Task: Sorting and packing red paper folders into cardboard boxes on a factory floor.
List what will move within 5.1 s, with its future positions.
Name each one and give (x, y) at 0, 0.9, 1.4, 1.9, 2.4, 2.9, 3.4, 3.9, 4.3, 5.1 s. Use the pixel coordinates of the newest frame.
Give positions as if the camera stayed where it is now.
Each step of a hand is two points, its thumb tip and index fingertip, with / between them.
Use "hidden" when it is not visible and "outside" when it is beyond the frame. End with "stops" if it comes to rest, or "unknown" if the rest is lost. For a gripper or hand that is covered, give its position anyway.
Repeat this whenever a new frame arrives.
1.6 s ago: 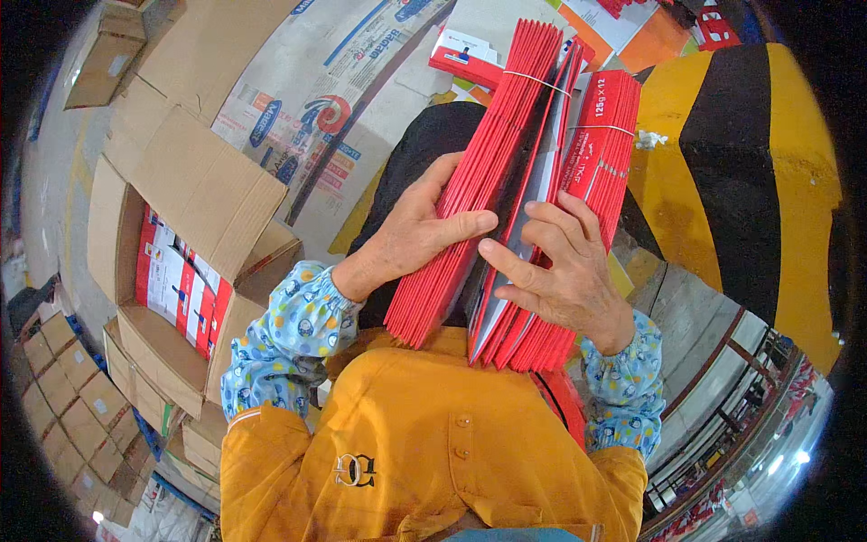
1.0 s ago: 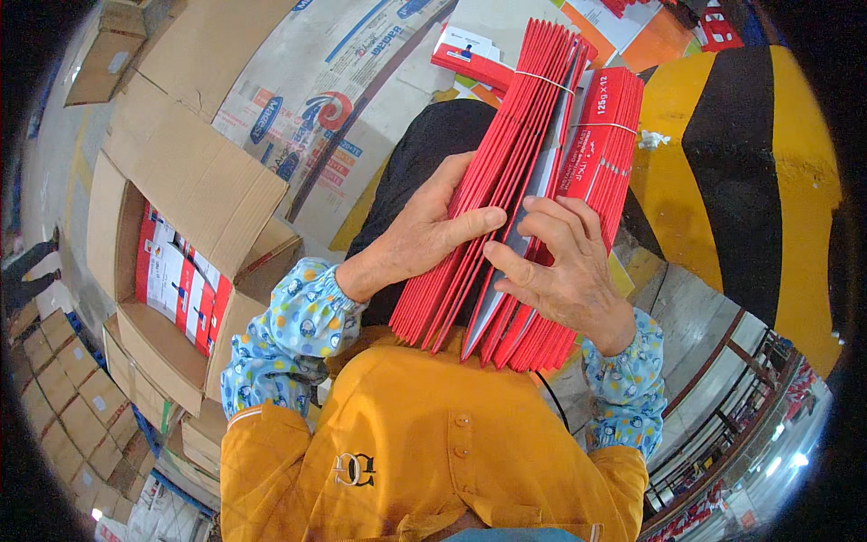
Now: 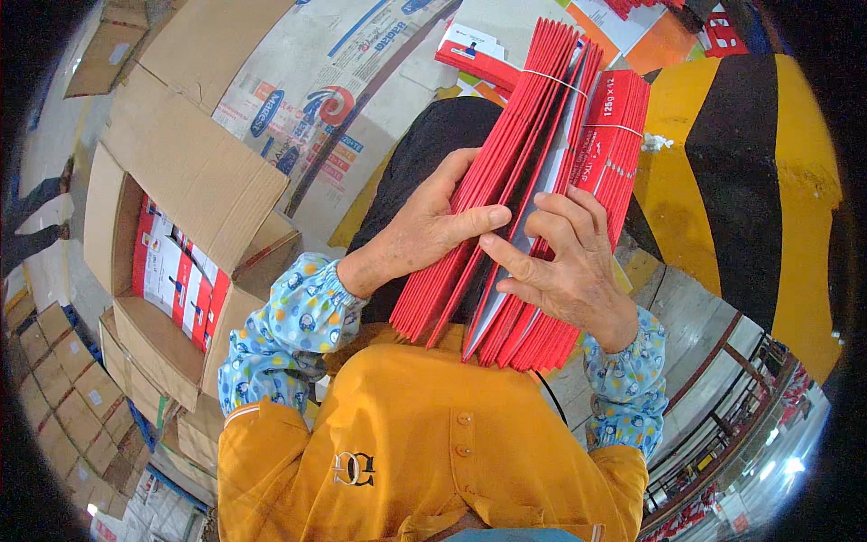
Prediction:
banded bundle of red and white flat cartons: (501, 196) (502, 201) (503, 197) (510, 196) (513, 198) (515, 197) (519, 195) stops
left hand: (505, 213)/(498, 157) (494, 216)/(490, 157) (484, 205)/(478, 144) (501, 215)/(495, 158) (499, 208)/(503, 160) (494, 203)/(496, 160) (498, 205)/(500, 161) (500, 203)/(501, 159) (491, 203)/(493, 158) (494, 201)/(500, 164)
right hand: (506, 289)/(492, 248) (510, 289)/(514, 264) (511, 287)/(528, 271) (504, 288)/(508, 262) (505, 277)/(493, 247) (508, 285)/(504, 255) (506, 280)/(498, 248) (505, 274)/(494, 243) (507, 275)/(516, 256) (499, 275)/(494, 244)

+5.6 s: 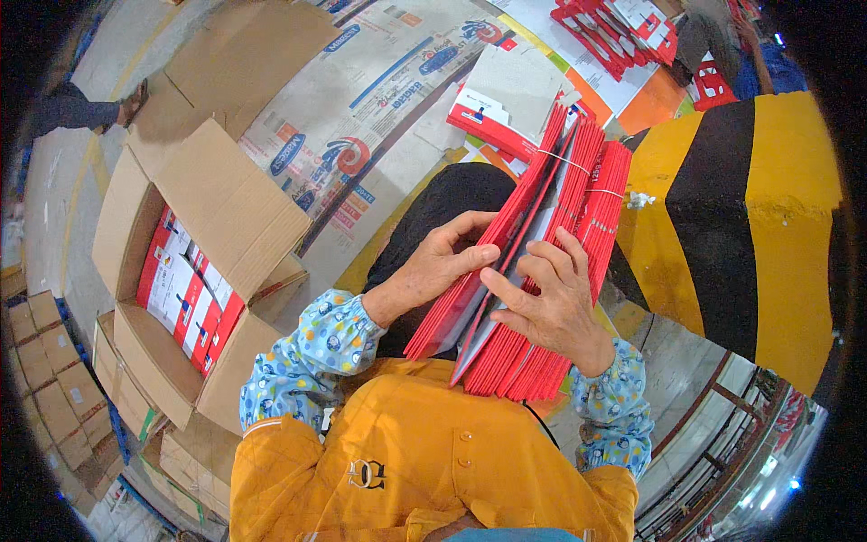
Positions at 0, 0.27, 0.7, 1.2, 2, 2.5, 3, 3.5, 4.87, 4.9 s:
banded bundle of red and white flat cartons: (523, 247) (525, 247) (518, 259) (529, 250) (535, 252) (534, 256) (527, 255) (531, 264) (543, 262) (543, 267)
banded bundle of red and white flat cartons: (593, 257) (594, 257) (594, 256) (595, 262) (596, 261) (594, 262) (597, 259) (597, 260) (584, 282) (583, 287)
left hand: (498, 251)/(504, 223) (498, 248)/(507, 224) (499, 248)/(507, 223) (494, 243)/(502, 223) (505, 254)/(511, 226) (509, 260)/(512, 226) (493, 252)/(502, 221) (504, 259)/(512, 226) (546, 288)/(579, 249) (544, 289)/(579, 254)
right hand: (497, 316)/(491, 282) (497, 313)/(486, 276) (501, 310)/(494, 278) (503, 311)/(505, 285) (502, 312)/(500, 288) (504, 312)/(509, 294) (507, 316)/(520, 300) (503, 322)/(501, 295) (579, 265)/(584, 257) (583, 265)/(586, 259)

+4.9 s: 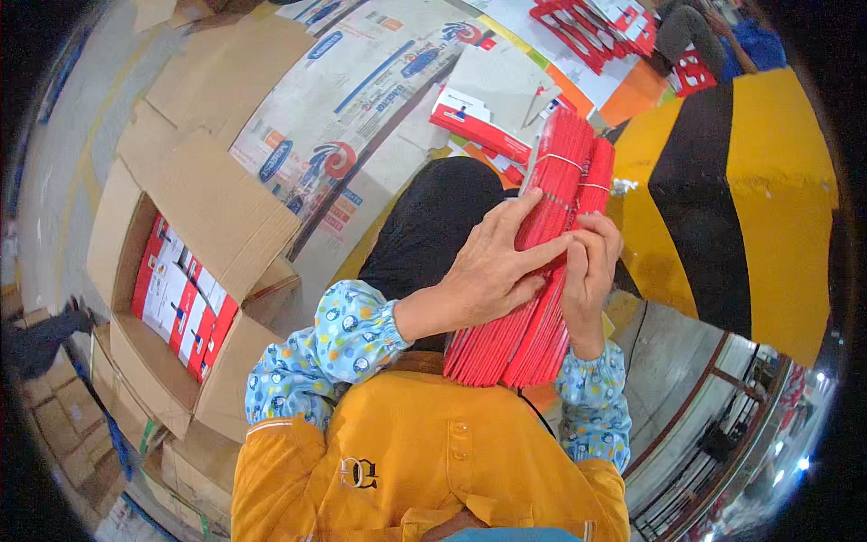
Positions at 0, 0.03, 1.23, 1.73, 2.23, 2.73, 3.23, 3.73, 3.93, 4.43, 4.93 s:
banded bundle of red and white flat cartons: (526, 247) (526, 251) (397, 227) (377, 288) (376, 301) (386, 312) (385, 314) (451, 74) (344, 47) (152, 376) (161, 71)
banded bundle of red and white flat cartons: (569, 264) (569, 270) (715, 123) (479, 226) (466, 225) (461, 223) (457, 216) (567, 169) (493, 127) (91, 289) (237, 107)
left hand: (531, 272)/(561, 231) (529, 274)/(560, 236) (304, 218)/(307, 170) (296, 199)/(348, 198) (344, 220)/(345, 201) (361, 230)/(348, 200) (366, 223)/(351, 201) (390, 243)/(340, 170) (318, 246)/(260, 180) (104, 374)/(97, 361) (169, 227)/(131, 210)
right hand: (562, 247)/(567, 240) (567, 248)/(570, 242) (765, 221)/(796, 181) (576, 252)/(593, 266) (546, 248)/(552, 249) (559, 239)/(563, 225) (567, 195)/(564, 180) (693, 244)/(695, 192) (704, 182)/(705, 133) (79, 180)/(85, 152) (472, 2)/outside

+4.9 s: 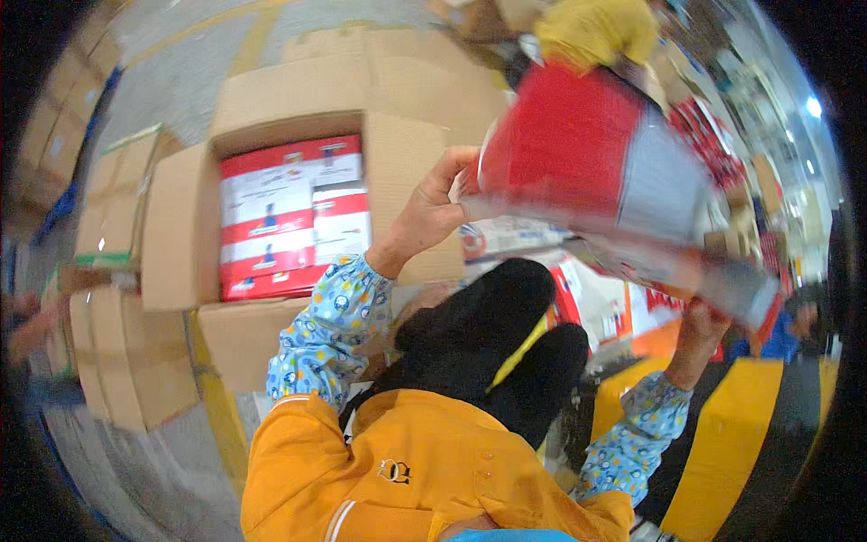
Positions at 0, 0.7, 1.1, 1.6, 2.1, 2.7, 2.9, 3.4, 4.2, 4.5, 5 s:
banded bundle of red and white flat cartons: (603, 156) (539, 353) (534, 353) (396, 211) (293, 223) (294, 224) (289, 218) (286, 218) (292, 219) (294, 219) (289, 214)
banded bundle of red and white flat cartons: (623, 244) hidden hidden hidden hidden hidden hidden (359, 162) (360, 168) (363, 176) (344, 192)
left hand: (485, 209)/(478, 160) (484, 302)/(501, 287) (516, 323)/(498, 308) (279, 206)/(279, 183) (231, 221)/(233, 221) (242, 247)/(229, 228) (240, 242)/(225, 224) (228, 241)/(206, 214) (238, 252)/(224, 218) (253, 258)/(252, 213) (233, 259)/(234, 218)
right hand: (688, 289)/(709, 268) (573, 422)/(586, 414) (596, 370)/(584, 364) (511, 188)/(508, 175) (334, 180)/(350, 177) (341, 238)/(367, 189) (343, 244)/(368, 183) (353, 228)/(347, 187) (361, 230)/(349, 199) (354, 286)/(336, 271) (350, 289)/(344, 278)

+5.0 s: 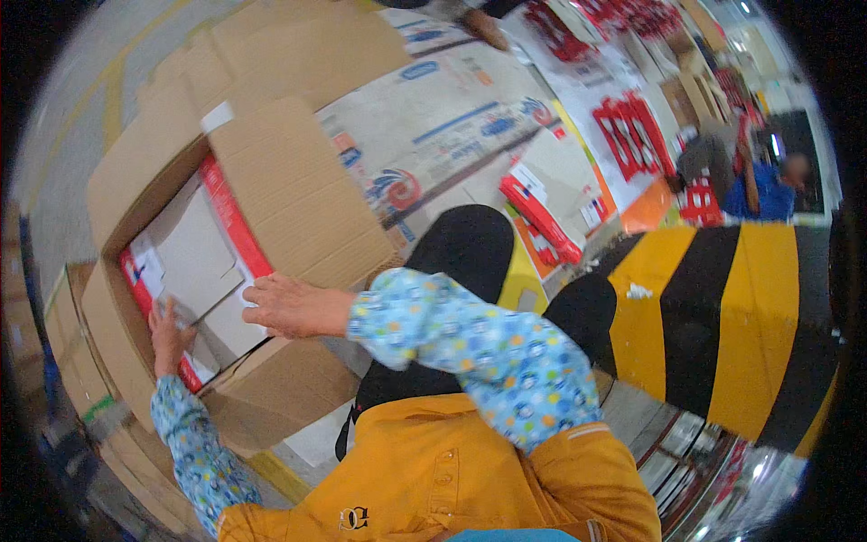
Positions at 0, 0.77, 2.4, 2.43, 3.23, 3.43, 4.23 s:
banded bundle of red and white flat cartons: (196, 271) (242, 260) hidden hidden hidden hidden hidden
stack of red and grey flat cartons: (558, 190) (558, 190) (558, 192) (560, 191) (531, 167) (530, 165) (593, 127)
left hand: (185, 332)/(165, 296) (499, 189)/(466, 177) (487, 175)/(488, 181) (487, 173)/(489, 179) (455, 161)/(453, 164) (468, 153)/(463, 154) (516, 68)/(518, 68)
right hand: (271, 324)/(260, 316) (586, 226)/(595, 226) (600, 191)/(593, 179) (600, 191)/(594, 179) (570, 187)/(574, 192) (565, 177)/(570, 183) (640, 166)/(634, 162)

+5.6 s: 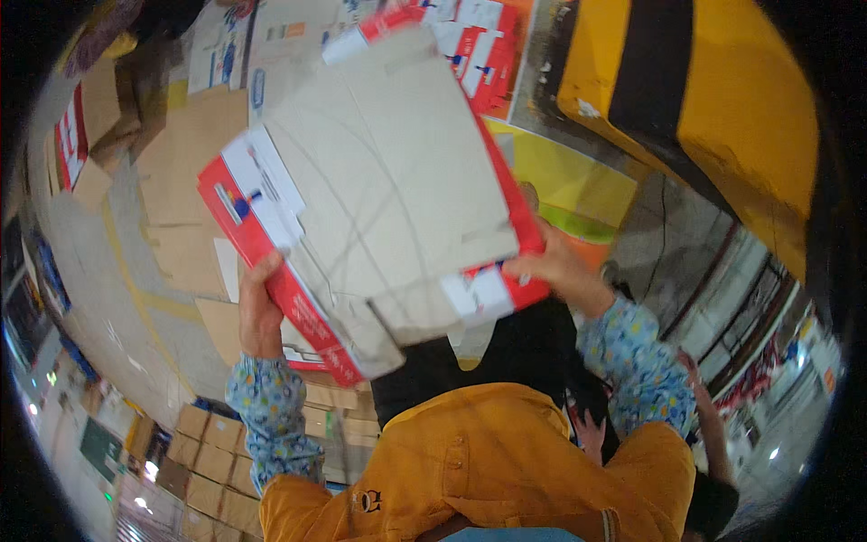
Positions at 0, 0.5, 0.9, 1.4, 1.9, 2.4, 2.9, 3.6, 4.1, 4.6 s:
stack of red and grey flat cartons: (379, 203) (446, 300) (389, 284) (355, 266) (337, 267) (261, 210) (274, 177) (344, 119) (360, 135) (334, 149)
round black stool with white top: (456, 450) (456, 450) (456, 450) (463, 273) (495, 263) (342, 149) (320, 141) hidden hidden hidden
white paper scrap: hidden hidden hidden hidden hidden hidden (390, 143) (450, 118) hidden hidden
left hand: (275, 253)/(274, 231) (371, 255)/(372, 239) (348, 225)/(352, 207) (339, 223)/(344, 195) (323, 225)/(327, 190) (234, 157)/(250, 135) (242, 120)/(262, 99) (305, 73)/(324, 47) (336, 82)/(359, 63) (331, 85)/(353, 72)
right hand: (504, 265)/(499, 217) (511, 380)/(503, 347) (456, 365)/(440, 355) (449, 286)/(449, 304) (470, 284)/(478, 282) (341, 181)/(364, 167) (355, 155)/(360, 148) (456, 128)/(460, 128) (448, 206)/(442, 180) (377, 210)/(403, 201)

